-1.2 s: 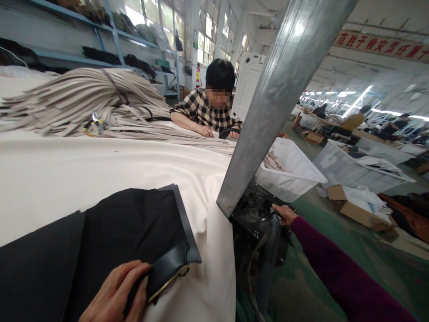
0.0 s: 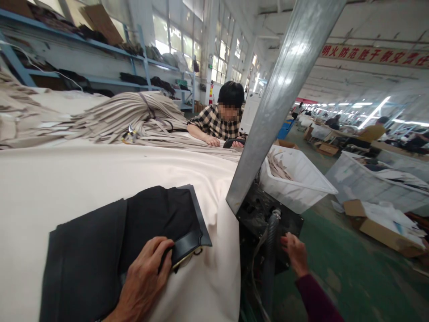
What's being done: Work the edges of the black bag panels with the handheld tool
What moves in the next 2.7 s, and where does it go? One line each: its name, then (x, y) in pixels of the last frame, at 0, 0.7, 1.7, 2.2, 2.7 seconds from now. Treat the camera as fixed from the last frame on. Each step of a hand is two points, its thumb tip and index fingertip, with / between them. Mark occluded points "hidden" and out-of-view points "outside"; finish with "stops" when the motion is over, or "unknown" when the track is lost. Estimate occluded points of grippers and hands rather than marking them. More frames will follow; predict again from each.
stack of black bag panels: (126, 246) (128, 259) (134, 217) (116, 217) (92, 220)
left hand: (170, 253)/(173, 246) (83, 300)/(89, 285) outside (12, 244)/(35, 236) (131, 186)/(137, 183)
right hand: (287, 234)/(282, 236) outside (67, 233)/(74, 212) (26, 242)/(31, 223) unknown

